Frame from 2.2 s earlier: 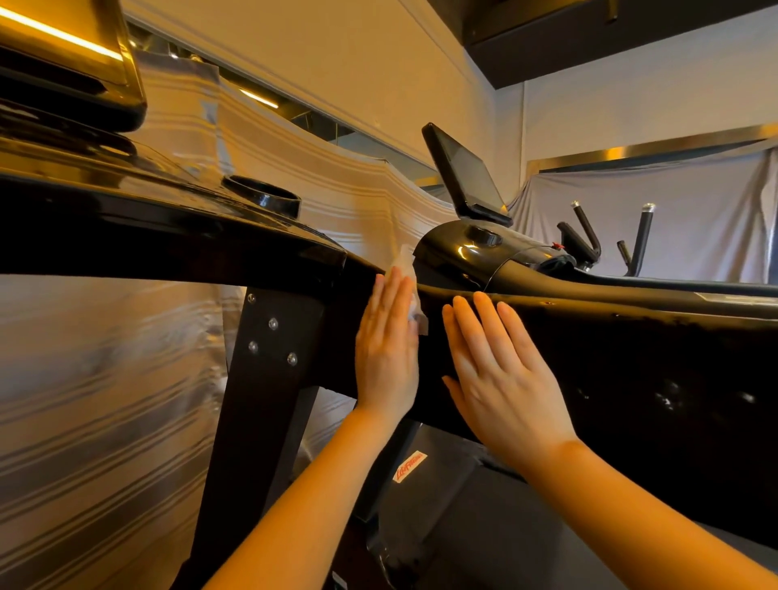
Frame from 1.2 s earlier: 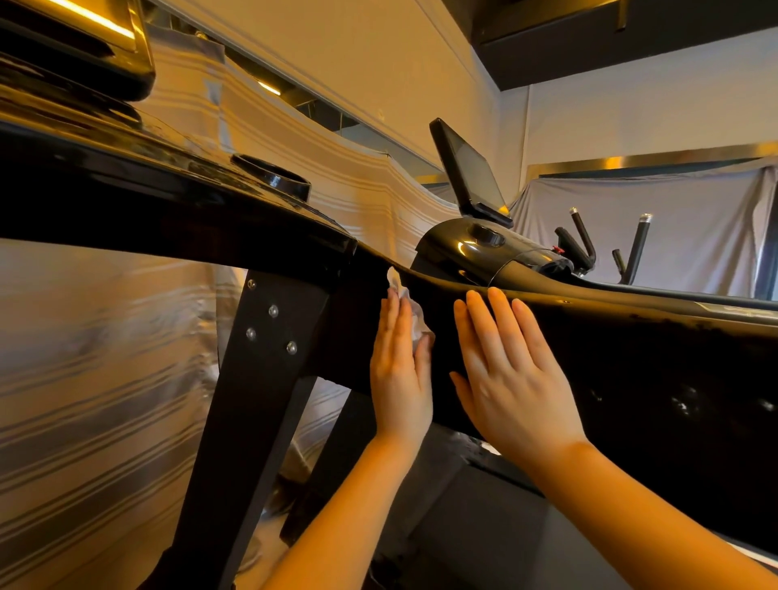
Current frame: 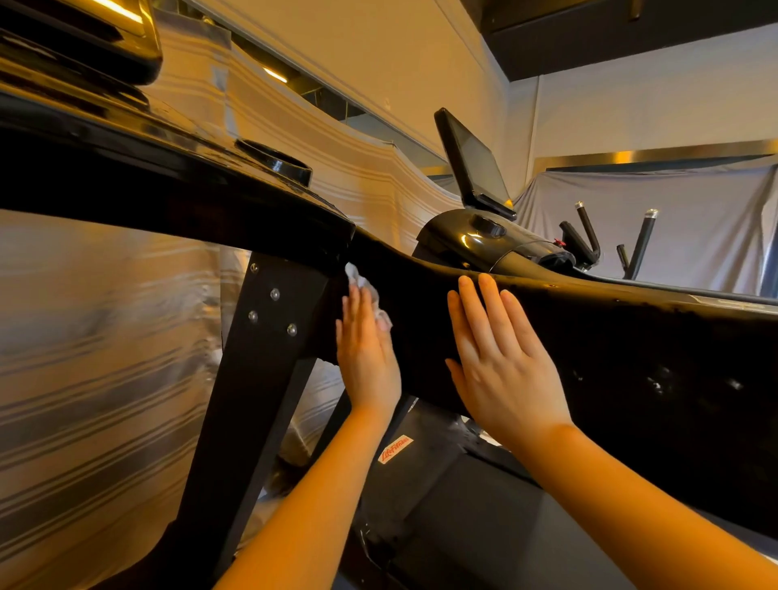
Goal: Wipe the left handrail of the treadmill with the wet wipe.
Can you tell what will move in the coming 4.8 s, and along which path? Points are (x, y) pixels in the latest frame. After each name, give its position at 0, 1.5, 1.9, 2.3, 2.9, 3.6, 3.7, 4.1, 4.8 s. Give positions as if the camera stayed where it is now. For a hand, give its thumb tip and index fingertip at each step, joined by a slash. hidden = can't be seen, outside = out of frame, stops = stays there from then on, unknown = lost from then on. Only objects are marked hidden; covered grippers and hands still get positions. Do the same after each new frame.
white wet wipe: (367, 298) (364, 342) (408, 297) (414, 309) (431, 302) (447, 368) (448, 352) (457, 368) (473, 332)
left hand: (380, 318)/(361, 287) (385, 352)/(354, 330) (421, 320)/(394, 286) (427, 334)/(403, 299) (442, 334)/(421, 293) (456, 403)/(442, 361) (457, 384)/(442, 340) (463, 408)/(453, 361) (476, 368)/(469, 319)
right hand: (450, 350)/(462, 283) (452, 361)/(465, 291) (508, 385)/(530, 315) (507, 385)/(526, 315) (508, 385)/(527, 316) (510, 388)/(527, 319) (508, 388)/(526, 319) (514, 394)/(531, 325) (614, 408)/(645, 330)

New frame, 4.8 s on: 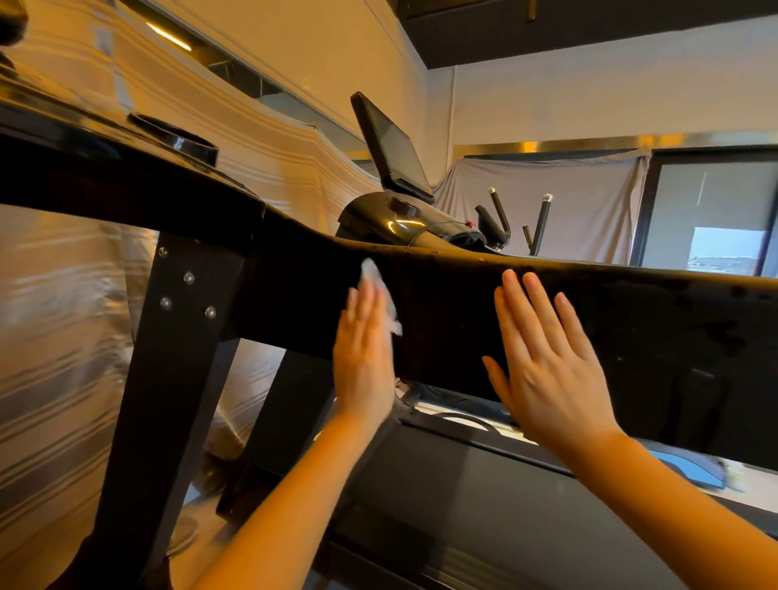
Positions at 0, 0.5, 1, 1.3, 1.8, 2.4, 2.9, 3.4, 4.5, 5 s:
white wet wipe: (381, 298) (411, 265) (400, 259) (429, 273) (395, 328) (401, 301) (448, 315) (453, 314) (493, 278) (495, 320)
left hand: (385, 330)/(376, 287) (409, 275)/(401, 235) (401, 255)/(393, 235) (434, 289)/(425, 243) (409, 344)/(378, 303) (415, 313)/(380, 275) (458, 328)/(432, 278) (467, 331)/(441, 279) (490, 293)/(487, 240) (505, 338)/(483, 279)
right hand: (485, 347)/(504, 284) (503, 354)/(528, 286) (508, 356)/(533, 291) (509, 356)/(535, 290) (509, 358)/(535, 292) (511, 359)/(533, 292) (510, 358)/(534, 292) (513, 358)/(535, 293) (573, 352)/(605, 288) (602, 374)/(645, 306)

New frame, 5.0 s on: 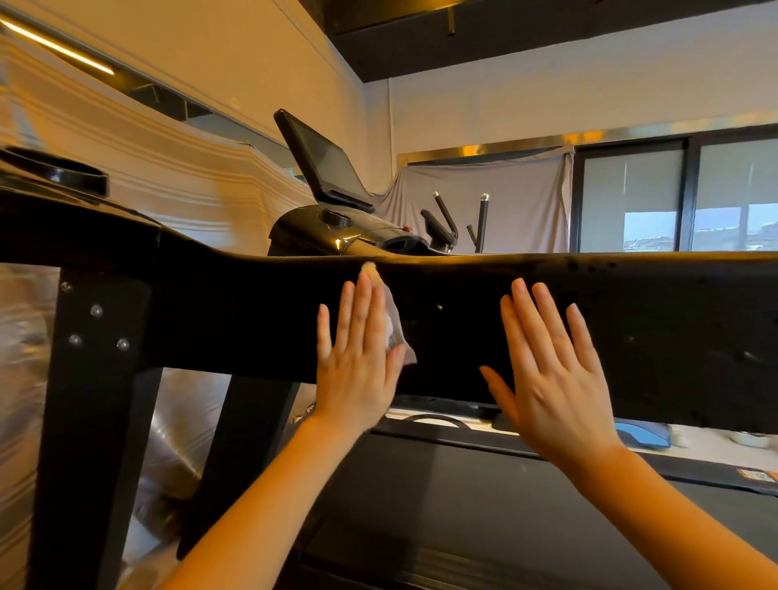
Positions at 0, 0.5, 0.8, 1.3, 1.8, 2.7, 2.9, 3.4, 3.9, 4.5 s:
white wet wipe: (390, 317) (394, 353) (387, 352) (421, 301) (448, 299) (404, 317) (440, 286) (445, 345) (475, 345) (513, 354)
left hand: (400, 334)/(375, 280) (407, 375)/(391, 320) (399, 381)/(386, 321) (434, 321)/(401, 261) (455, 323)/(436, 261) (423, 336)/(390, 278) (449, 305)/(432, 243) (452, 374)/(443, 310) (484, 376)/(480, 312) (522, 386)/(512, 317)
right hand: (483, 356)/(510, 290) (486, 354)/(509, 292) (486, 355)/(509, 292) (486, 355)/(509, 292) (486, 355)/(507, 293) (486, 356)/(508, 292) (485, 355)/(507, 292) (518, 348)/(546, 287) (559, 346)/(597, 284) (559, 348)/(597, 287)

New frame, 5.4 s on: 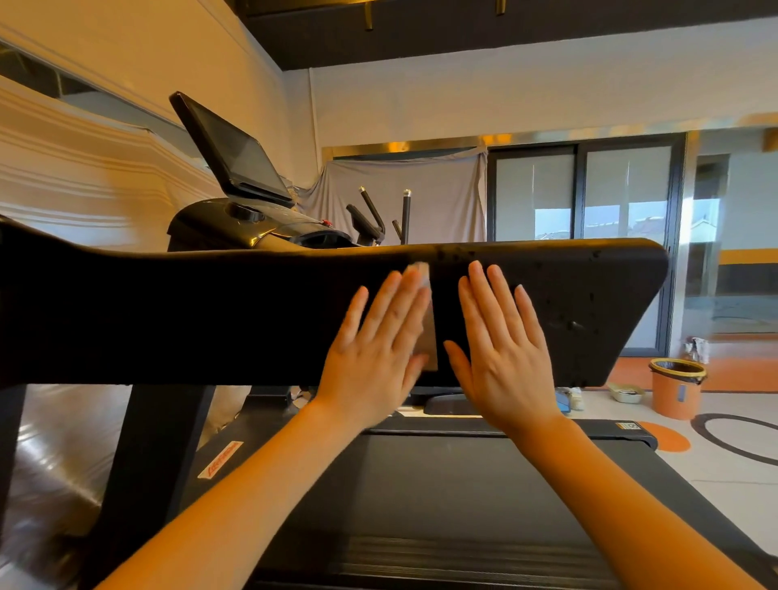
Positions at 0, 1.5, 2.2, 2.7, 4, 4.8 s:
white wet wipe: (423, 317) (459, 285) (438, 324) (432, 351) (534, 335) (578, 344)
left hand: (429, 347)/(422, 281) (468, 301)/(450, 237) (447, 350)/(442, 285) (444, 378)/(438, 314) (534, 362)/(541, 293) (585, 374)/(586, 306)
right hand: (446, 329)/(466, 272) (529, 321)/(557, 265) (530, 323)/(556, 265) (529, 324)/(555, 265) (584, 322)/(580, 270) (614, 334)/(600, 278)

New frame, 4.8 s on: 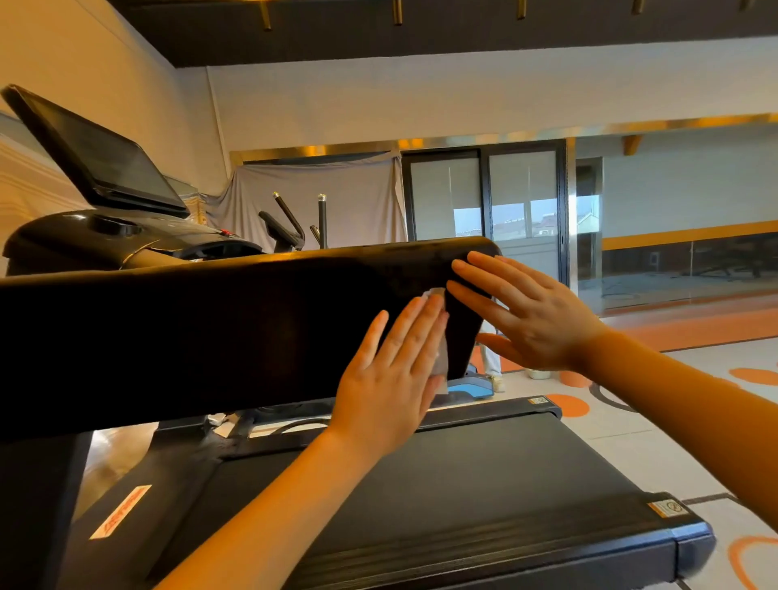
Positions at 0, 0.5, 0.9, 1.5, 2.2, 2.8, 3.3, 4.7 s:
white wet wipe: (436, 341) (419, 342) (424, 346) (432, 362) (413, 344) (395, 284) (452, 278) (294, 285)
left hand: (446, 368)/(439, 303) (423, 371)/(420, 307) (432, 380)/(433, 316) (434, 392)/(441, 333) (419, 374)/(415, 309) (404, 310)/(401, 238) (464, 300)/(483, 225) (297, 290)/(285, 242)
right hand: (468, 328)/(450, 276) (466, 328)/(450, 274) (466, 329)/(448, 276) (468, 329)/(449, 275) (468, 326)/(452, 272) (472, 361)/(448, 306) (473, 417)/(436, 372) (330, 283)/(353, 231)

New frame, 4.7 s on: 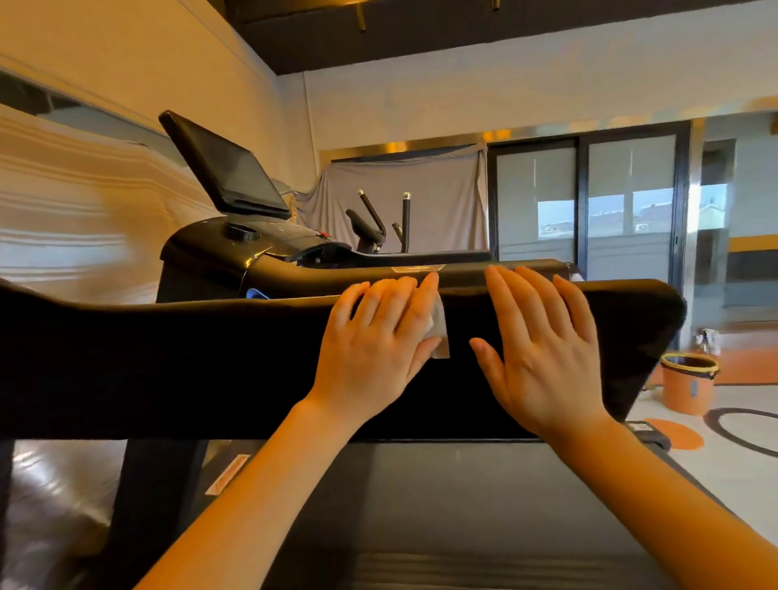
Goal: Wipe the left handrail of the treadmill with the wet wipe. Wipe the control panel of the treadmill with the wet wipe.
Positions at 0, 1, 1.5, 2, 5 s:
white wet wipe: (434, 321) (84, 151) outside outside outside
left hand: (437, 327)/(426, 276) (73, 114)/(100, 162) outside outside outside
right hand: (475, 324)/(498, 267) (205, 204)/(237, 194) outside outside outside

